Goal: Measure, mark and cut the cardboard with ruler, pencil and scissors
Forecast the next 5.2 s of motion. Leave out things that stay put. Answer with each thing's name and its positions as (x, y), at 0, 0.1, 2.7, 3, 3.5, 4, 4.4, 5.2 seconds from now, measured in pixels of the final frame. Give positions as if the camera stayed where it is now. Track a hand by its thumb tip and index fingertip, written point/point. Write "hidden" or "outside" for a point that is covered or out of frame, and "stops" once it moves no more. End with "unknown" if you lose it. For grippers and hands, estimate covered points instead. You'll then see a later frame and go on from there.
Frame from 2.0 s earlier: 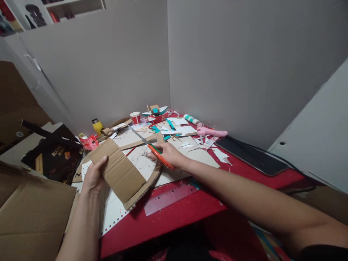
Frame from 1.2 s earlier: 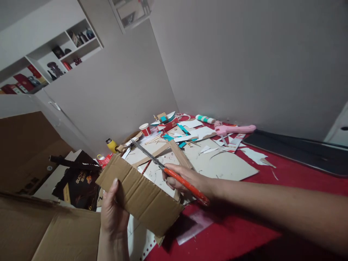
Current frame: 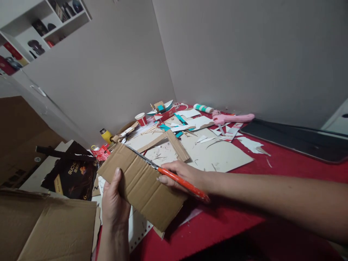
rectangular brown cardboard piece: (142, 187) (143, 187) hidden hidden hidden hidden (143, 185) (170, 181)
scissors with orange and green handles: (160, 170) (160, 170) hidden hidden (218, 158) (173, 153) (171, 144) (173, 137)
U-shaped cardboard offcut: (171, 137) (171, 137) outside hidden hidden hidden hidden hidden

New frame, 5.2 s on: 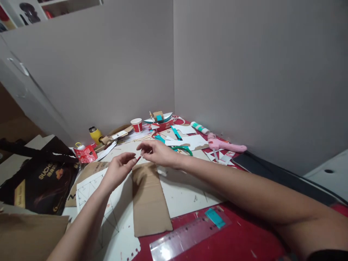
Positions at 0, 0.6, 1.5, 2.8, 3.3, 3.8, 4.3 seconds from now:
red pencil: (135, 165) (137, 162) (138, 163) (226, 138) (287, 147) (230, 159) (168, 183)
left hand: (138, 160)/(135, 156) (132, 169)/(135, 165) (139, 157)/(139, 161) unknown
right hand: (145, 155)/(137, 152) (166, 162)/(165, 162) (142, 165)/(132, 156) (210, 144)/(206, 136) (256, 146)/(255, 140) (208, 154)/(201, 148) (158, 192)/(151, 174)

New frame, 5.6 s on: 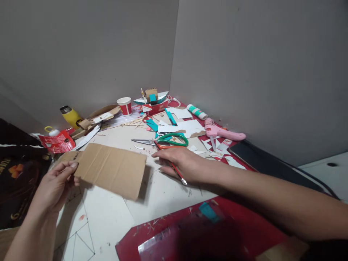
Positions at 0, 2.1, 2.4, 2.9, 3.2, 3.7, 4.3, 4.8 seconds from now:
rectangular brown cardboard piece: (111, 170) (158, 198) (155, 198) (150, 200) stops
red pencil: (171, 164) (172, 163) (168, 168) (174, 143) (175, 181) (155, 188) stops
clear plastic ruler: (181, 233) (181, 233) (132, 146) (131, 142) (129, 142) (134, 143) (129, 150) (129, 143)
left hand: (82, 164)/(77, 167) (89, 205)/(100, 196) (117, 168)/(120, 172) (124, 153)/(121, 159) (122, 152)/(122, 159) (123, 155)/(124, 159) (118, 158)/(116, 164) (120, 156)/(120, 159)
right hand: (161, 168)/(152, 159) (153, 175)/(153, 173) (150, 178)/(158, 175) (162, 148)/(164, 142) (173, 192)/(148, 169) (173, 221)/(140, 200) (175, 231)/(146, 206) (170, 230)/(158, 209)

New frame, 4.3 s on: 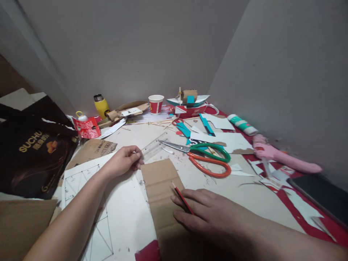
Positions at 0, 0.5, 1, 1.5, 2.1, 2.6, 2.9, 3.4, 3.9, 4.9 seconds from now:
red pencil: (184, 201) (183, 200) (201, 191) (196, 194) (231, 186) (250, 155) (222, 171) (203, 174) (192, 161) (192, 162)
clear plastic ruler: (154, 148) (160, 140) (173, 154) (171, 154) (212, 157) (229, 134) (183, 154) (179, 168) (170, 165) (171, 163)
left hand: (146, 155)/(141, 160) (150, 153)/(148, 156) (159, 161)/(159, 163) (155, 164)/(155, 159) (182, 178)/(183, 177) (159, 166)/(162, 163) (157, 159)/(157, 157) (162, 163)/(160, 162) (155, 163)/(157, 165) (157, 164)/(157, 162)
right hand: (207, 259)/(172, 217) (204, 258)/(188, 226) (189, 212)/(176, 176) (191, 224)/(173, 179) (198, 172)/(190, 173) (227, 145)/(223, 126) (207, 165)/(193, 157) (192, 169)/(179, 165) (182, 159)/(175, 157) (182, 159)/(176, 157)

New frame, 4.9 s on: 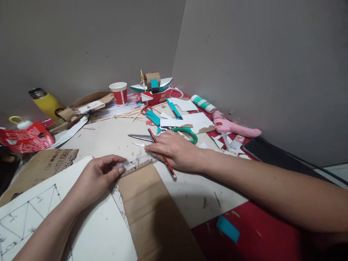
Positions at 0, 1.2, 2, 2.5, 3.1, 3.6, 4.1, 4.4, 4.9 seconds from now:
red pencil: (163, 154) (190, 148) (196, 137) (190, 147) (184, 146) (179, 154) (166, 162) stops
right hand: (152, 153)/(147, 153) (158, 144)/(153, 143) (161, 144)/(160, 148) (155, 153)/(153, 155) (151, 155)/(151, 156) (149, 166)/(149, 168) (143, 171)/(142, 175) stops

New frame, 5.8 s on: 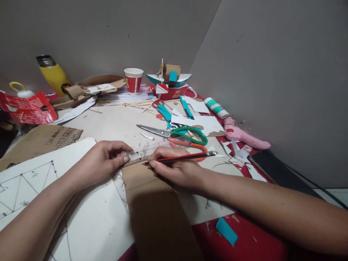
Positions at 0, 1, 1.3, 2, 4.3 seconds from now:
red pencil: (179, 158) (209, 152) (173, 158) (167, 163) hidden
clear plastic ruler: (144, 155) (150, 145) (150, 147) (146, 153) hidden
left hand: (132, 157)/(134, 159) (127, 144)/(125, 139) (133, 143)/(131, 141) (124, 148)/(129, 150) (176, 168)/(186, 169)
right hand: (151, 162)/(151, 167) (183, 129)/(176, 125) (151, 161)/(151, 136) (150, 161)/(150, 146) unknown

